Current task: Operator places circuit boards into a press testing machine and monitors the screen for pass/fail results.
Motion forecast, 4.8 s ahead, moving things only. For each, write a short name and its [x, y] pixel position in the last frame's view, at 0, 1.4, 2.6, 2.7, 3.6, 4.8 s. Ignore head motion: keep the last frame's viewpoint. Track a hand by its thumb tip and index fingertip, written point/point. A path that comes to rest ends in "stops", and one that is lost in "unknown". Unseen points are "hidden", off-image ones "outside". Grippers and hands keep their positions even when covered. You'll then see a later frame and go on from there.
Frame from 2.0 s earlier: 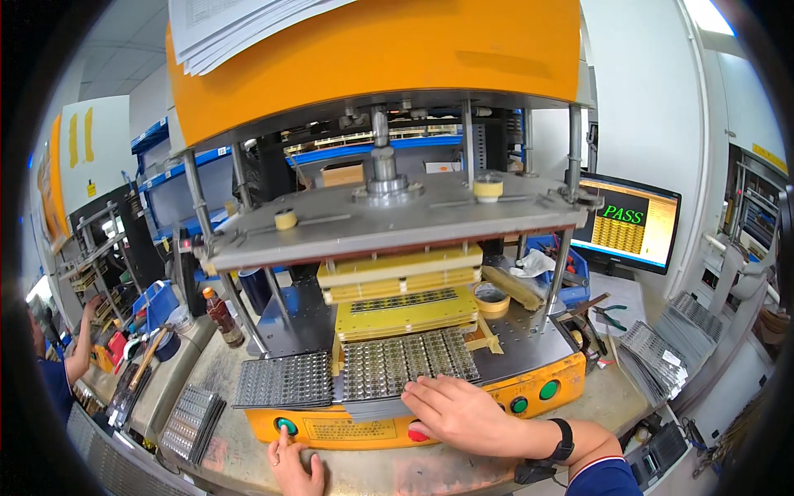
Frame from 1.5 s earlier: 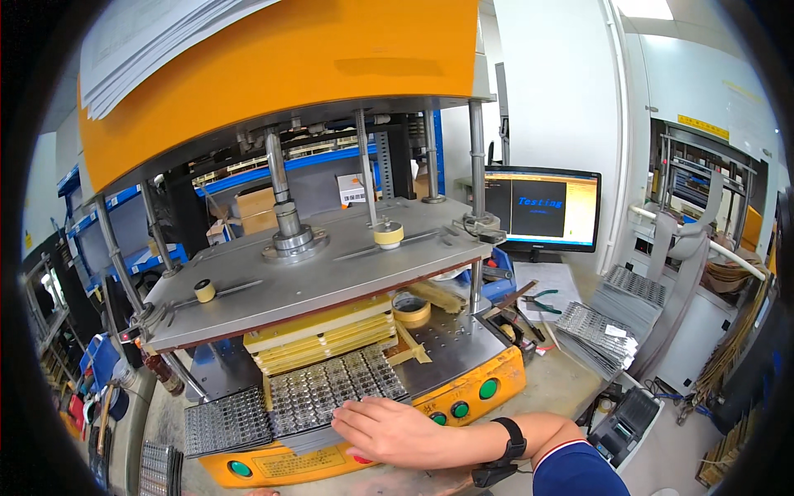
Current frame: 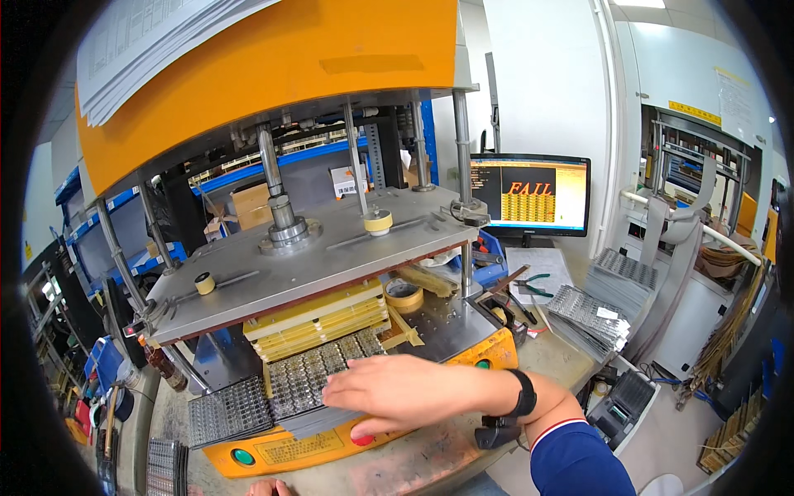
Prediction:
right hand: [354, 433]/[328, 392] [357, 399]/[334, 348] [288, 377]/[284, 325] [279, 366]/[284, 313] [345, 453]/[323, 406] [336, 452]/[314, 406]

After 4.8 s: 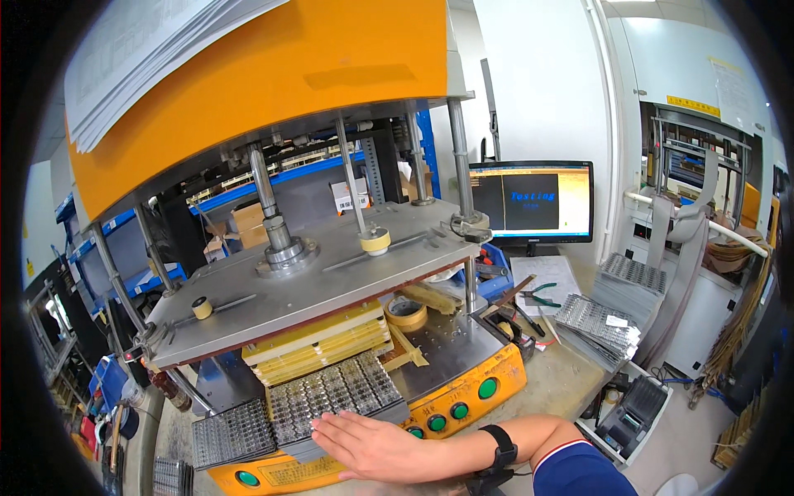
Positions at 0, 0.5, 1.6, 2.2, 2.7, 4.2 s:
small white printed label: hidden hidden [634, 409] [630, 416] [565, 379] [538, 355]
left hand: outside outside outside outside outside [265, 415]/[262, 414]
right hand: [341, 474]/[317, 429] [446, 425]/[451, 387] [642, 391]/[641, 390] [627, 420]/[633, 411] [564, 370]/[565, 369] [528, 348]/[530, 353]

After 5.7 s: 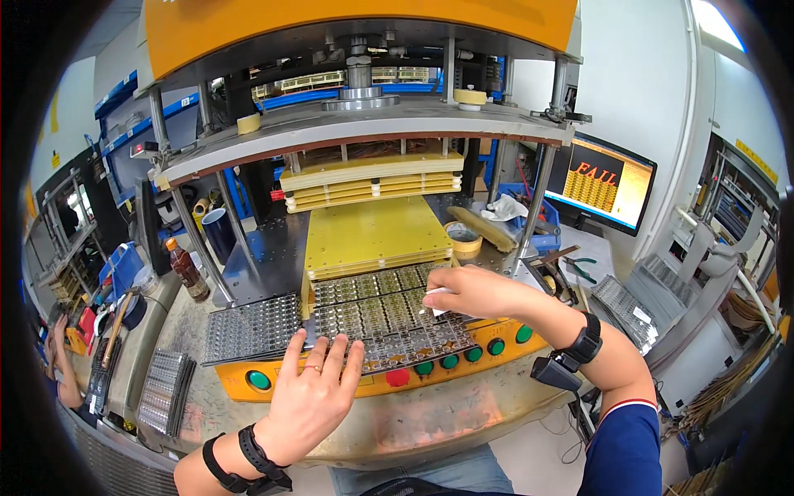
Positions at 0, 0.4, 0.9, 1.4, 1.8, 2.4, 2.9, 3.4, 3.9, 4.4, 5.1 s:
perforated circuit board panel: [382, 320] [387, 327] [609, 281] [626, 314] stops
perforated circuit board panel: [389, 302] [389, 302] [389, 302] [389, 302] [378, 303] [375, 306] [381, 300] [375, 220] [369, 222] [367, 224] [374, 236]
small white printed label: [438, 299] [451, 301] [644, 302] [647, 316] [648, 326] stops
left hand: [342, 379]/[353, 345] [337, 369]/[352, 344] [307, 426]/[313, 407] [320, 430]/[315, 418] [323, 432]/[317, 431] [325, 432]/[319, 431] [333, 428]/[327, 426] [331, 425]/[326, 424] [331, 426]/[326, 426] [330, 426]/[326, 427] [299, 418]/[286, 405]
right hand: [422, 302]/[434, 297] [433, 370]/[412, 331] [626, 307]/[624, 288] [583, 306]/[588, 289] [432, 335]/[421, 311] [443, 335]/[428, 312] [467, 306]/[452, 289] [424, 235]/[417, 219] [411, 233]/[406, 219] [406, 233]/[404, 224] [405, 341]/[394, 324]

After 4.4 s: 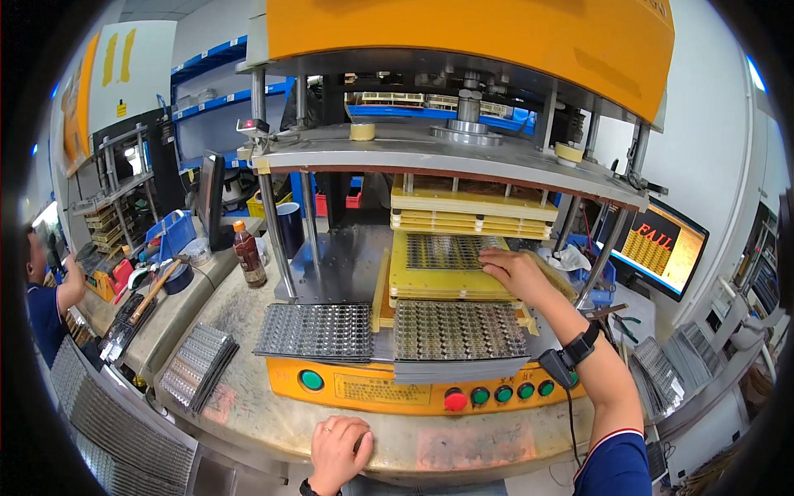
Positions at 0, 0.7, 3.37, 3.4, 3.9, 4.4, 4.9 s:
perforated circuit board panel: [452, 252] [464, 266] hidden hidden hidden hidden hidden
perforated circuit board panel: [459, 330] [459, 330] [457, 362] [457, 362] [466, 350] [442, 334] [471, 337]
left hand: [370, 436]/[366, 435] [337, 422]/[328, 407] [394, 336]/[390, 334] [393, 336]/[390, 335] [292, 455]/[286, 444] [305, 477]/[297, 470] [360, 452]/[359, 455]
right hand: [485, 267]/[482, 257] [472, 368]/[467, 351] [492, 395]/[474, 379] [492, 394]/[474, 379] [469, 395]/[468, 381] [443, 379]/[449, 359] [503, 425]/[501, 423]

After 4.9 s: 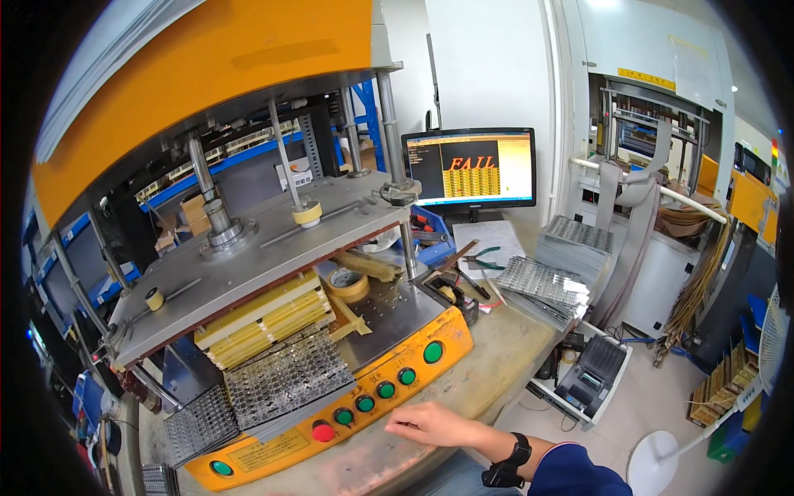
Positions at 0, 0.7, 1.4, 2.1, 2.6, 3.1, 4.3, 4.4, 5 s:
perforated circuit board panel: hidden hidden hidden hidden hidden [259, 304] [199, 427] stops
perforated circuit board panel: [288, 378] [288, 378] [288, 378] [288, 378] [285, 380] [284, 378] [260, 298] stops
left hand: outside [305, 492]/[295, 488] [306, 491]/[300, 488] [306, 491]/[303, 488] [298, 495]/outside [241, 325]/[233, 312] [287, 494]/[279, 489] stops
right hand: [388, 430]/[391, 427] [395, 428]/[404, 421] [367, 433]/[379, 425] [329, 471]/[304, 447] [334, 407]/[312, 389] [337, 393]/[312, 376] [292, 300]/[279, 287] [291, 301]/[279, 287] [293, 307]/[285, 289]

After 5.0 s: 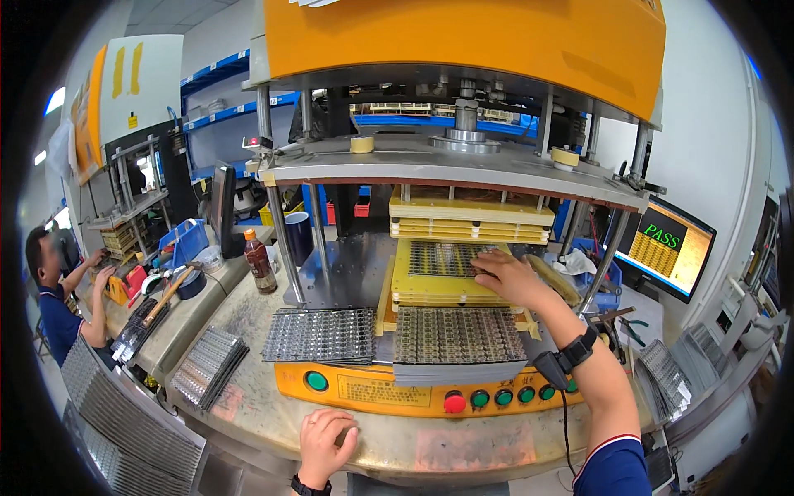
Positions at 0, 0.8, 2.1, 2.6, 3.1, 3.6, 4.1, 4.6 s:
small white printed label: hidden hidden hidden hidden hidden [649, 469] [638, 479] [633, 482]
left hand: [356, 431]/[352, 428] [340, 422]/[334, 419] [335, 420]/[329, 419] [337, 421]/[331, 417] [336, 421]/[333, 417] [332, 414]/[328, 411] stops
right hand: [478, 281]/[475, 261] [453, 394]/[455, 363] [455, 389]/[450, 360] [508, 370]/[518, 337] [536, 421]/[547, 396] [615, 434]/[620, 439] [634, 490]/[645, 482] [632, 483]/[633, 482]

